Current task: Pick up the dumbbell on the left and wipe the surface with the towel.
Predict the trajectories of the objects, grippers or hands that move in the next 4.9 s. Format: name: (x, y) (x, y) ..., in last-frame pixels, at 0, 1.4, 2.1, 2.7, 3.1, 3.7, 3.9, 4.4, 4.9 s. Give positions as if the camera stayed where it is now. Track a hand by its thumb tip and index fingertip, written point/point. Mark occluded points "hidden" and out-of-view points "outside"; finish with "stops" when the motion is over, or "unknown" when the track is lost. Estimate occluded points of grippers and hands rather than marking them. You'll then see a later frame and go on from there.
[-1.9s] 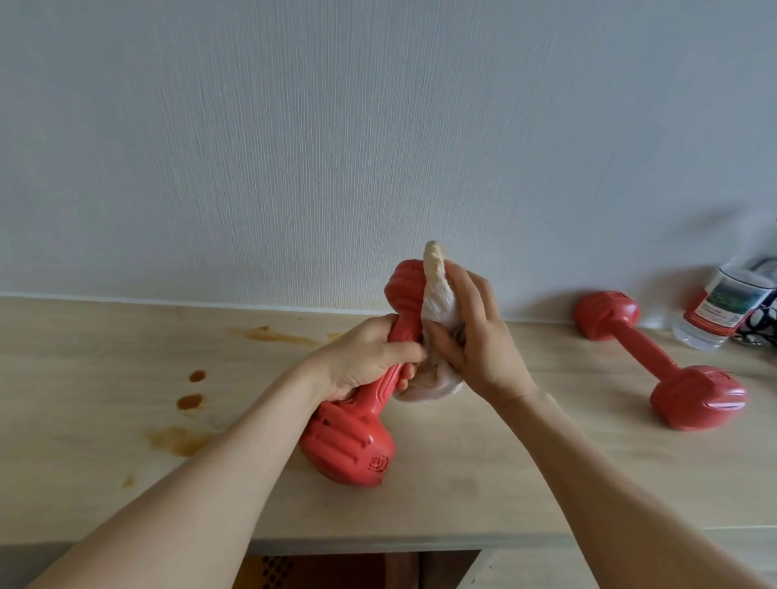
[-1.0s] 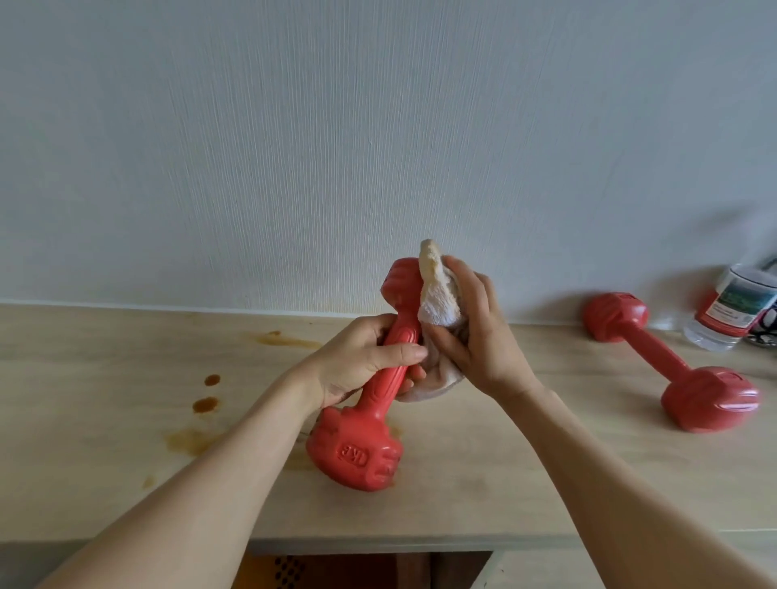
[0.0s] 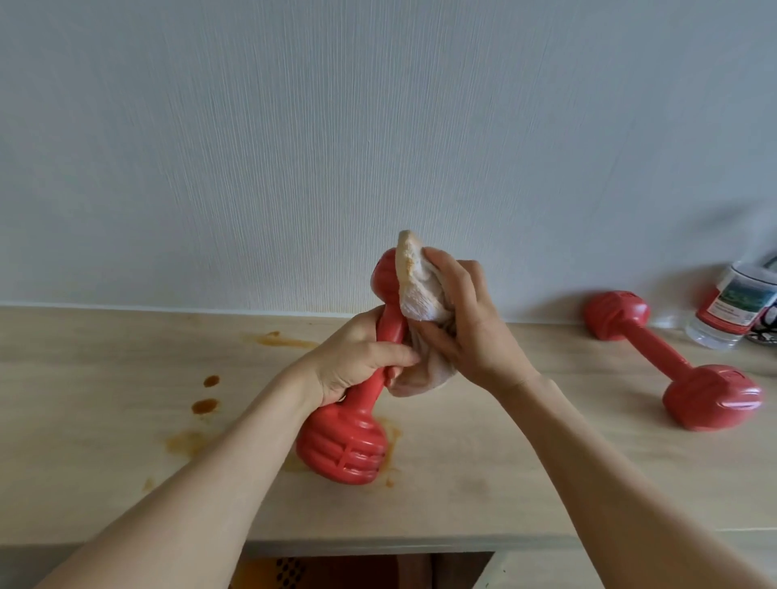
red dumbbell: (375, 362) (367, 369) (372, 357) (373, 354) (361, 355) (378, 370) (380, 369) (391, 371) (375, 351)
stained white towel: (421, 311) (406, 306) (429, 312) (424, 329) (427, 343) (403, 277) (396, 303) (453, 341) (436, 361)
left hand: (421, 359)/(417, 343) (399, 350)/(398, 342) (405, 331)/(402, 329) (403, 326)/(402, 324) (384, 326)/(383, 324) (405, 346)/(408, 355) (401, 346)/(401, 340) (421, 331)/(422, 340) (400, 302)/(395, 318)
right hand: (414, 315)/(430, 250) (398, 309)/(407, 243) (442, 258)/(415, 262) (432, 283)/(421, 305) (416, 294)/(419, 285) (387, 308)/(358, 303) (391, 299)/(378, 269) (455, 285)/(427, 300) (431, 293)/(411, 314)

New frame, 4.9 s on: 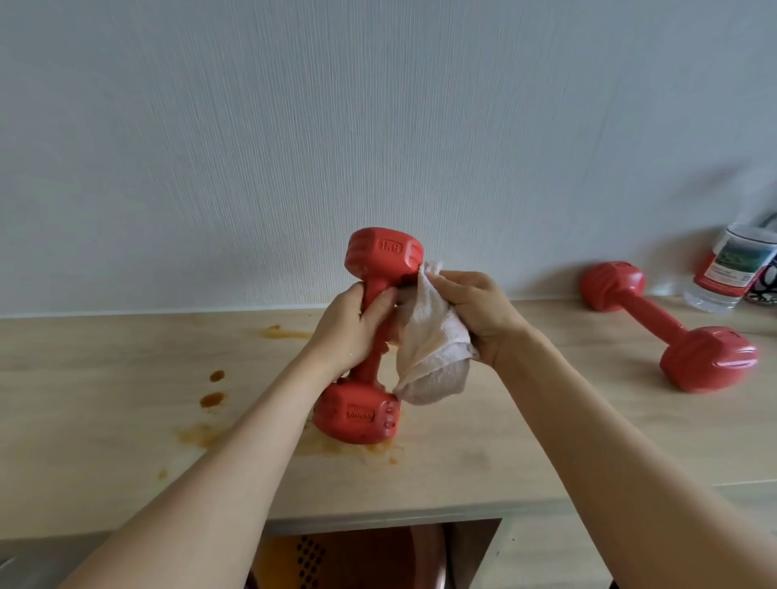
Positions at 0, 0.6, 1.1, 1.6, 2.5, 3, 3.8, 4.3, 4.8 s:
red dumbbell: (371, 335) (388, 324) (436, 309) (437, 352) (409, 342) (415, 351) (417, 347) (414, 345) (415, 338)
stained white towel: (431, 340) (480, 389) (534, 369) (530, 319) (540, 314) (465, 289) (485, 318) (464, 327) (460, 309)
left hand: (392, 286)/(389, 302) (403, 280)/(405, 280) (431, 324)/(427, 300) (440, 311)/(440, 337) (441, 293)/(440, 307) (447, 302)/(443, 315) (445, 304)/(438, 304) (443, 307)/(434, 309) (441, 300)/(433, 303)
right hand: (421, 275)/(404, 297) (377, 352)/(428, 352) (438, 336)/(450, 322) (450, 336)/(443, 326) (536, 253)/(539, 279) (456, 251)/(440, 227) (465, 239)/(455, 244) (448, 232)/(452, 238) (448, 245)/(448, 248)

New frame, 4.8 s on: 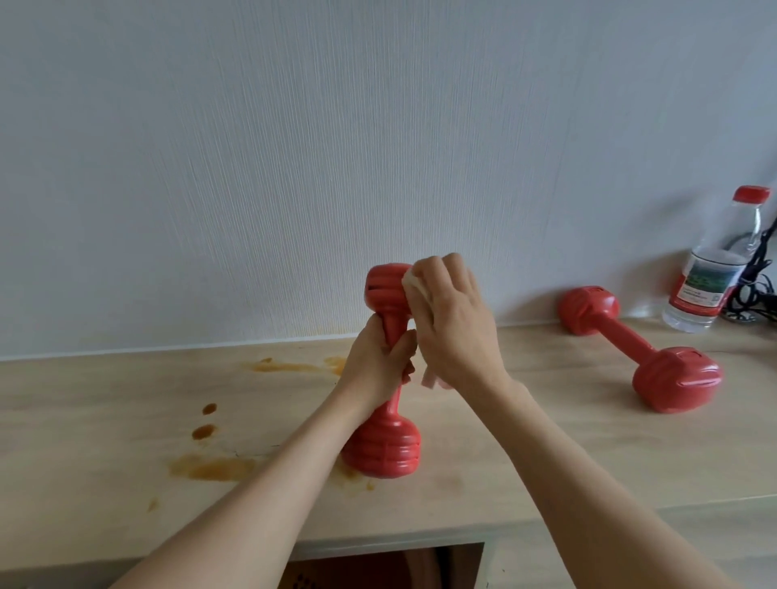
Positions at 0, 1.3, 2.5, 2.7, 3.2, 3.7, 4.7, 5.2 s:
red dumbbell: (390, 368) (384, 369) (391, 373) (393, 374) (373, 373) (369, 372) stops
stained white towel: (425, 340) (435, 355) (419, 328) (438, 332) (420, 343) (425, 348) (403, 326) (395, 328)
left hand: (413, 331)/(406, 334) (403, 329)/(396, 329) (424, 335)/(414, 336) (425, 344)/(415, 343) (397, 325)/(394, 330) (390, 325)/(387, 340) (401, 336)/(393, 348) (402, 334)/(393, 348)
right hand: (411, 282)/(412, 284) (424, 295)/(413, 294) (410, 270)/(398, 260) (446, 265)/(420, 264) (415, 281)/(402, 281) (411, 285)/(407, 287) (385, 300)/(380, 268) (371, 300)/(364, 270)

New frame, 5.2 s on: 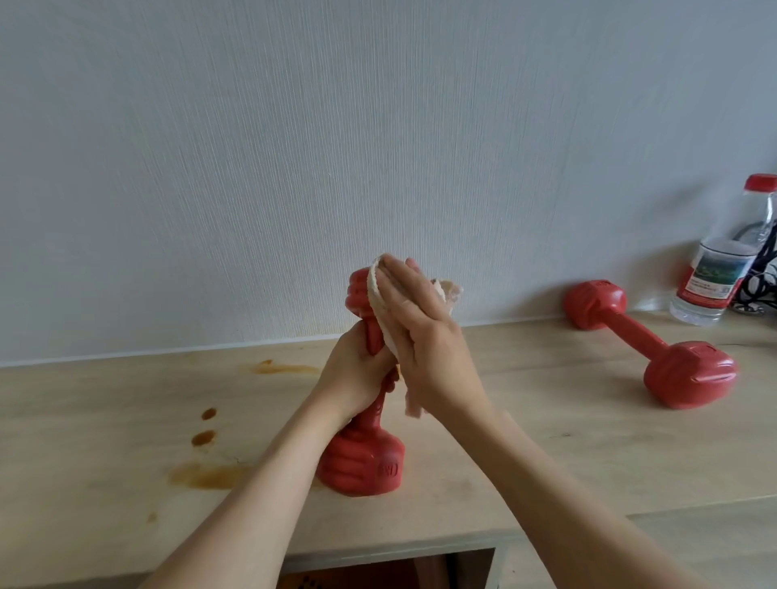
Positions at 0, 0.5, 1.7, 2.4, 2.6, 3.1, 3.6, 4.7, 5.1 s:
stained white towel: (401, 328) (438, 356) (425, 351) (432, 370) (434, 366) (423, 365) (423, 370) (433, 358) (435, 359)
left hand: (407, 334)/(398, 348) (420, 352)/(412, 352) (389, 326)/(386, 335) (394, 330)/(393, 338) (392, 327)/(390, 337) (390, 328)/(388, 338) (383, 326)/(385, 338) (396, 326)/(399, 343) (398, 331)/(399, 348)
right hand: (376, 300)/(367, 267) (459, 285)/(432, 287) (407, 298)/(402, 297) (421, 284)/(411, 291) (416, 293)/(408, 297) (401, 293)/(388, 296) (402, 297)/(395, 300) (423, 285)/(418, 290) (424, 284)/(419, 296)

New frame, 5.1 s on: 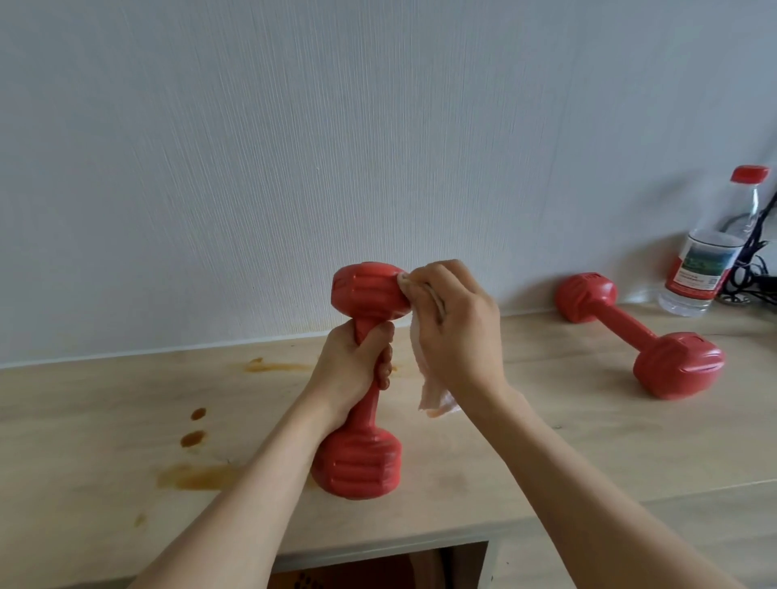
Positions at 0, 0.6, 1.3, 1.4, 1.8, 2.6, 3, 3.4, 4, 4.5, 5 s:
stained white towel: (426, 355) (416, 357) (421, 370) (415, 354) (428, 347) (422, 350) (391, 332) (425, 354) (424, 354) (423, 358) (431, 368)
left hand: (389, 326)/(390, 344) (384, 325)/(385, 343) (391, 330)/(388, 348) (391, 328)/(391, 346) (417, 339)/(400, 369) (397, 321)/(393, 336) (386, 323)/(387, 345) (393, 324)/(392, 344) (404, 325)/(406, 347) (401, 320)/(406, 348) (399, 323)/(401, 345)
right hand: (414, 278)/(410, 290) (399, 294)/(389, 294) (425, 300)/(415, 300) (416, 285)/(403, 285) (444, 273)/(421, 276) (422, 272)/(418, 290) (376, 287)/(376, 289) (425, 276)/(418, 289) (431, 270)/(416, 261) (432, 282)/(410, 298) (422, 291)/(415, 303)

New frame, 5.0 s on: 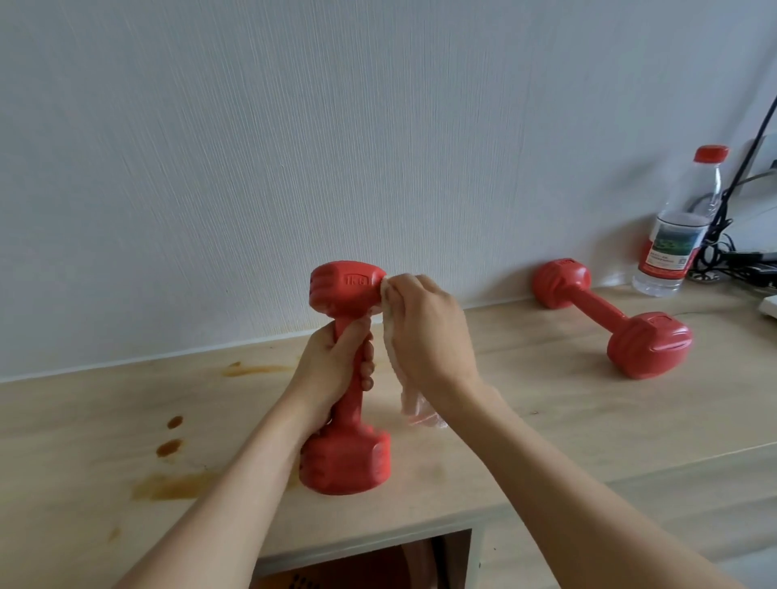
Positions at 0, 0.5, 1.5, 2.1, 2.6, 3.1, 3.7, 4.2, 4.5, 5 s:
red dumbbell: (348, 375) (352, 377) (354, 371) (356, 373) (348, 379) (357, 380) stops
stained white towel: (403, 362) (403, 360) (420, 379) (445, 272) (372, 307) (400, 318) (432, 268) (423, 323) (436, 343) (432, 340)
left hand: (371, 319)/(373, 341) (374, 319)/(375, 342) (379, 320)/(377, 343) (386, 322)/(378, 347) (379, 322)/(375, 344) (387, 326)/(378, 347) (395, 332)/(384, 345) (394, 335)/(384, 343) (405, 341)/(394, 342) (400, 338)/(390, 343)
right hand: (390, 285)/(386, 298) (387, 281)/(391, 295) (409, 284)/(401, 299) (464, 193)/(467, 192) (352, 272)/(330, 261) (388, 252)/(371, 260) (412, 191)/(413, 185) (373, 247)/(356, 263) (401, 250)/(406, 279) (393, 245)/(374, 265)

